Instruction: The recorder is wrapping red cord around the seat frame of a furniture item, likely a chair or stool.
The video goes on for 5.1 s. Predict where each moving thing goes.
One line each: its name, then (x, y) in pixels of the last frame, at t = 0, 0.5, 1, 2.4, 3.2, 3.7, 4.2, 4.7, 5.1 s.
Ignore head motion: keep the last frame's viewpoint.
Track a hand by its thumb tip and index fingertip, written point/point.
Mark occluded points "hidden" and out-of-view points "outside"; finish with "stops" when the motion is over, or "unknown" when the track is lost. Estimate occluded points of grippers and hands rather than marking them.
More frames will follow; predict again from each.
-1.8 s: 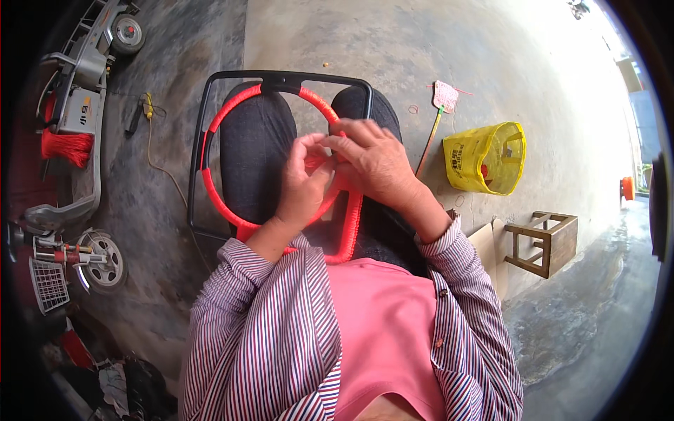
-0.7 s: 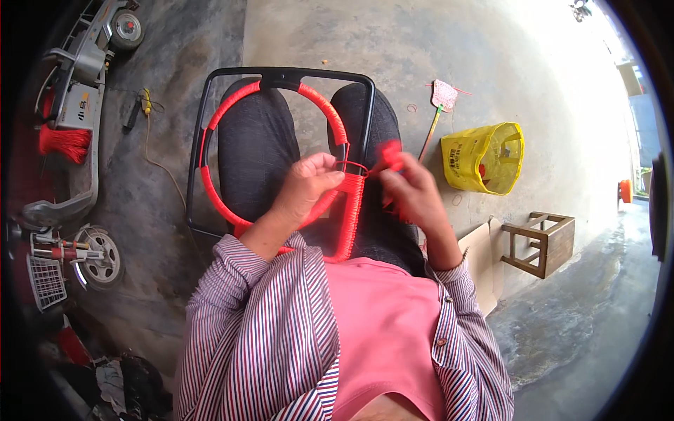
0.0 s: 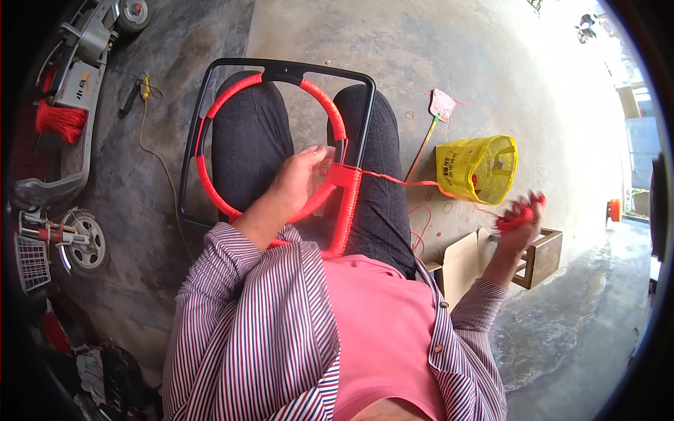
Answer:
bundle of red cord: (520, 216) (361, 178) (411, 182) (439, 172) (346, 138) (500, 205) (407, 193) (378, 162) (358, 160)
left hand: (324, 149)/(335, 151) (321, 152)/(330, 157) (315, 142)/(325, 144) (323, 155)/(338, 151) (343, 169)/(351, 153) (333, 159)/(340, 149) (342, 165)/(342, 160) (321, 145)/(339, 152) (314, 145)/(323, 145)
right hand: (536, 200)/(533, 193) (369, 174)/(382, 129) (425, 190)/(426, 175) (432, 167)/(432, 163) (372, 170)/(375, 161) (516, 186)/(513, 181) (396, 187)/(399, 180) (385, 173)/(385, 160) (397, 151)/(401, 130)

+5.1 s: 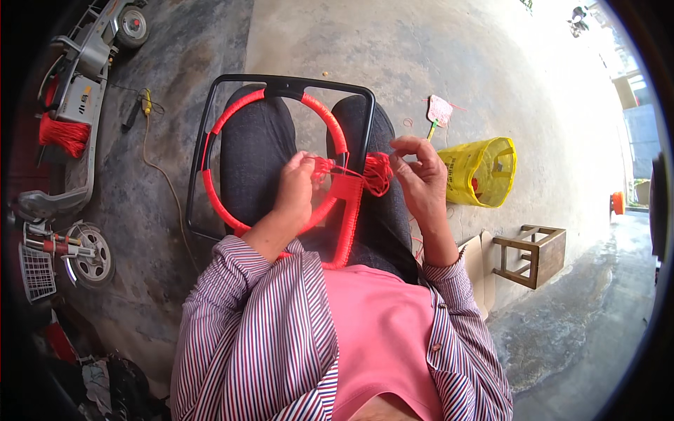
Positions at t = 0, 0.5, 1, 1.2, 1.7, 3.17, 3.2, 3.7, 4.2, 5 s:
black metal seat frame with red-wrapped ring: (278, 167) (279, 169) (276, 168) (278, 166) (264, 164) (262, 175) stops
bundle of red cord: (356, 171) (344, 167) (473, 161) (480, 170) (408, 183) (382, 165) (400, 172) (370, 191) (499, 186) (320, 165)
left hand: (313, 157)/(321, 157) (311, 156)/(319, 166) (319, 159)/(328, 158) (333, 161)/(349, 151) (313, 160)/(337, 159) (317, 182)/(326, 165) (316, 181)/(326, 165) (327, 186)/(330, 176) (310, 166)/(313, 163) (291, 162)/(297, 163)
right hand: (392, 159)/(395, 139) (354, 184)/(359, 170) (501, 155)/(490, 141) (488, 154)/(479, 151) (395, 181)/(404, 194) (410, 172)/(411, 170) (434, 172)/(433, 172) (364, 180)/(368, 175) (521, 162)/(519, 166) (357, 165)/(363, 139)

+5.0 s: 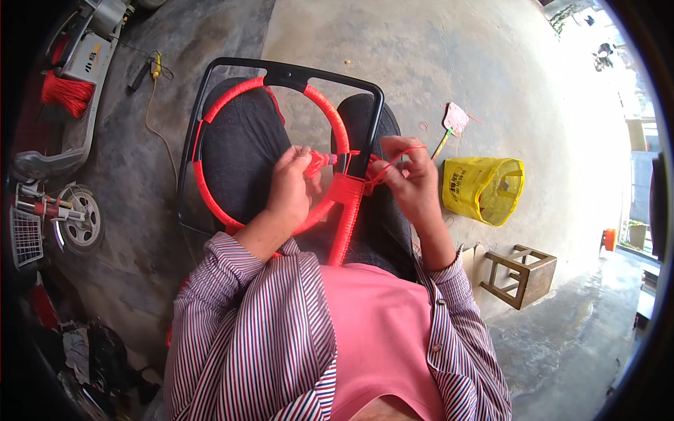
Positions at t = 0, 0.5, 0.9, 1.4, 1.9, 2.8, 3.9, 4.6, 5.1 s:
black metal seat frame with red-wrapped ring: (276, 161) (273, 161) (279, 151) (282, 149) (287, 152) (262, 143) (251, 120) (246, 121) (228, 119)
bundle of red cord: (342, 162) (455, 190) (436, 179) (435, 201) (428, 212) (459, 219) stops
left hand: (308, 151)/(314, 154) (320, 148)/(331, 148) (326, 160)/(331, 133) (304, 155)/(322, 143) (308, 161)/(329, 142) (275, 144)/(289, 137) (279, 149)/(280, 138) (336, 173)/(336, 162) (357, 185)/(356, 175)
right hand: (378, 167)/(388, 140) (463, 177)/(458, 172) (432, 169)/(427, 155) (394, 187)/(395, 202) (390, 200)/(389, 208) (453, 238)/(454, 240) (464, 249)/(460, 245) (467, 241)/(466, 245) (457, 244)/(456, 244)

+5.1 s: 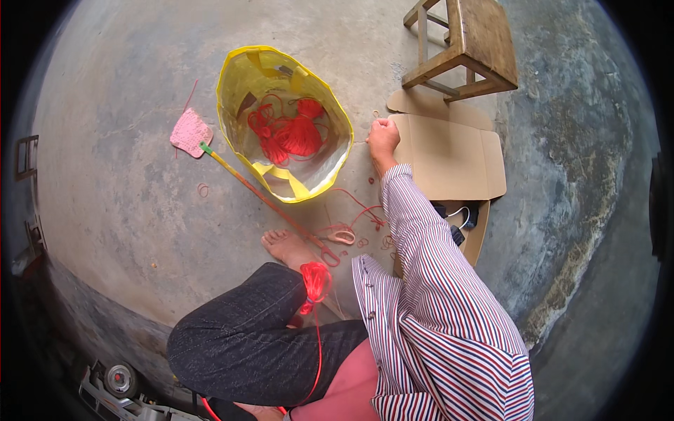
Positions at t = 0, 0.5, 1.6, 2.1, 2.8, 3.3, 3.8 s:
right hand: (374, 122)/(374, 122) (381, 105)/(381, 105) (379, 112)/(379, 112) (374, 115)/(375, 115) (380, 104)/(380, 105) (383, 106)/(386, 108) (387, 102)/(389, 105)

